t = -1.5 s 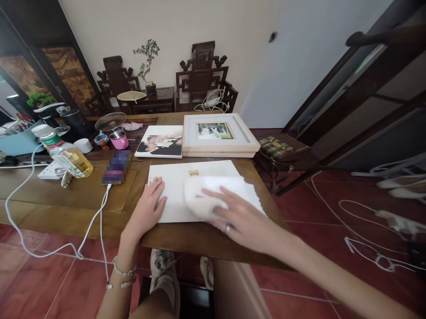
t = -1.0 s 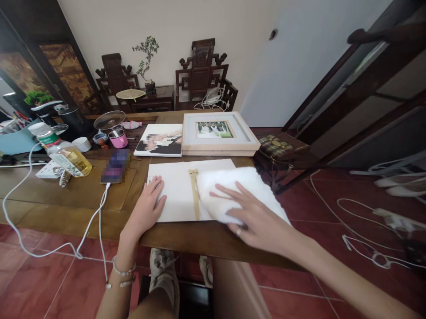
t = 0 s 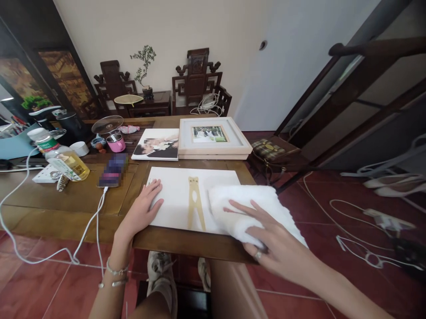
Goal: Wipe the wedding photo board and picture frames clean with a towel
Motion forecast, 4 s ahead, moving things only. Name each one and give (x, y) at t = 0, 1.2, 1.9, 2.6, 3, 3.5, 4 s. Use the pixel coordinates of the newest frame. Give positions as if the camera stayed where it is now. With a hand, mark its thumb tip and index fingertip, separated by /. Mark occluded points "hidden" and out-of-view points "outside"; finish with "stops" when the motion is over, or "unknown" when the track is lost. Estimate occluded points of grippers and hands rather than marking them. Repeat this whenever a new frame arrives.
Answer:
white towel: (252, 213) (228, 176) (202, 175) (210, 185) (184, 199) (202, 177) (194, 209)
left hand: (162, 199)/(166, 186) (162, 201)/(165, 188) (159, 200)/(164, 187) (156, 198)/(163, 187) stops
right hand: (249, 241)/(249, 249) (209, 183)/(205, 184) (191, 188)/(184, 185) (199, 202)/(191, 197) (169, 233)/(164, 228) (189, 191)/(185, 186) (196, 243)/(183, 242)

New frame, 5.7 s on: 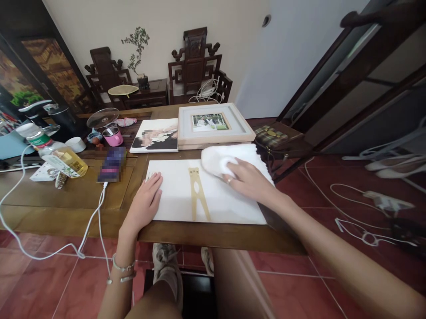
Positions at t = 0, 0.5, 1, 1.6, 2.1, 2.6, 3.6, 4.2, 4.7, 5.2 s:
white towel: (234, 165) (238, 182) (250, 195) (230, 162) (250, 219) (221, 170) (201, 183) (195, 164) (200, 220) (194, 167)
right hand: (225, 176)/(224, 180) (235, 200)/(233, 203) (241, 221)/(240, 228) (218, 173)/(216, 176) (244, 252)/(246, 261) (198, 172)/(201, 180) (182, 204)/(178, 203) (176, 177)/(180, 179) (183, 260)/(185, 258) (173, 179)/(173, 176)

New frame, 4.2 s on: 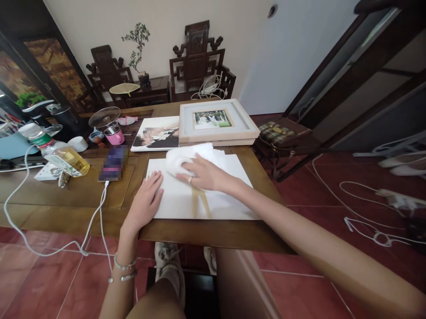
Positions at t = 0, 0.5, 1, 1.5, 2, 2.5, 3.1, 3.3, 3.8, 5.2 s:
white towel: (196, 162) (201, 219) (195, 165) (199, 216) (182, 172) (202, 185) (177, 162) (211, 160) (245, 219) (230, 162)
left hand: (163, 190)/(166, 176) (160, 190)/(166, 177) (162, 189)/(166, 176) (159, 191)/(166, 176) (152, 183)/(154, 166) (163, 190)/(166, 177) (163, 190)/(166, 178) unknown
right hand: (177, 176)/(181, 178) (184, 260)/(185, 258) (174, 177)/(174, 174) (179, 254)/(178, 250) (168, 192)/(162, 189) (201, 209)/(199, 213) (162, 167)/(164, 173) (198, 160)/(200, 167) (252, 257)/(249, 263) (216, 170)/(225, 177)

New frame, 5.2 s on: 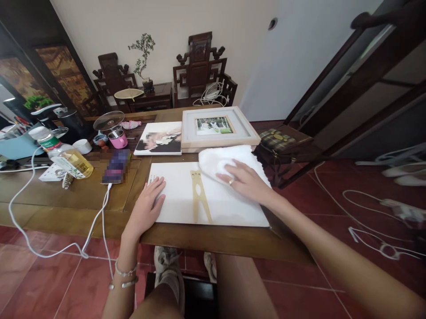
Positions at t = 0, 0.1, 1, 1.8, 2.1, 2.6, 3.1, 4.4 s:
white towel: (232, 168) (234, 180) (210, 181) (203, 168) (203, 226) (200, 167) (200, 198) (182, 168)
right hand: (218, 175)/(227, 183) (223, 196)/(229, 203) (199, 204)/(193, 208) (186, 177)/(184, 179) (190, 269)/(188, 264) (180, 173)/(180, 173) (191, 225)/(187, 223) (166, 165)/(170, 173)

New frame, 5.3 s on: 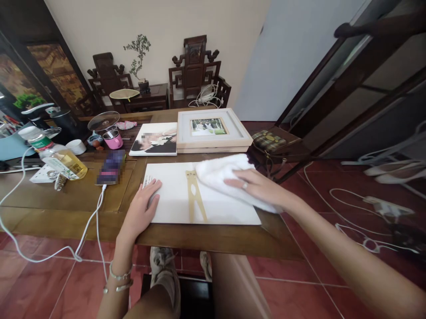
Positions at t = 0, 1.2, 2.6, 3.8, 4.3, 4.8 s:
white towel: (232, 178) (215, 172) (192, 182) (232, 185) (234, 181) (236, 183)
white-backed photo board with gold stand: (195, 192) (195, 192) (195, 192) (190, 195) (164, 200) (116, 210)
left hand: (159, 196)/(164, 184) (159, 196)/(165, 186) (157, 195)/(165, 185) (131, 192)/(124, 180) unknown
right hand: (223, 180)/(237, 190) (194, 179)/(195, 185) (182, 201)/(183, 204) (231, 203)/(250, 213) (225, 195)/(226, 200) (166, 219)/(142, 204)

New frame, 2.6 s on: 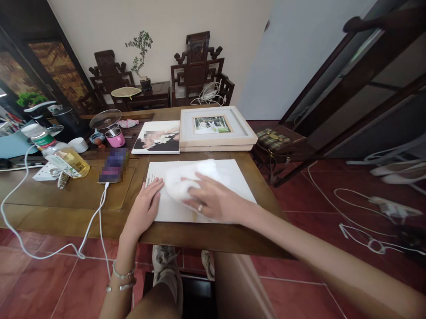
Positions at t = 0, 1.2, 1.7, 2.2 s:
white towel: (194, 181) (236, 184) (238, 180) (240, 182)
white-backed photo board with gold stand: (198, 191) (194, 193) (169, 199) (121, 209)
left hand: (159, 193)/(167, 184) (134, 191)/(127, 178) unknown
right hand: (186, 200)/(186, 202) (236, 202)/(256, 212) (230, 194)/(230, 199) (170, 218)/(146, 203)

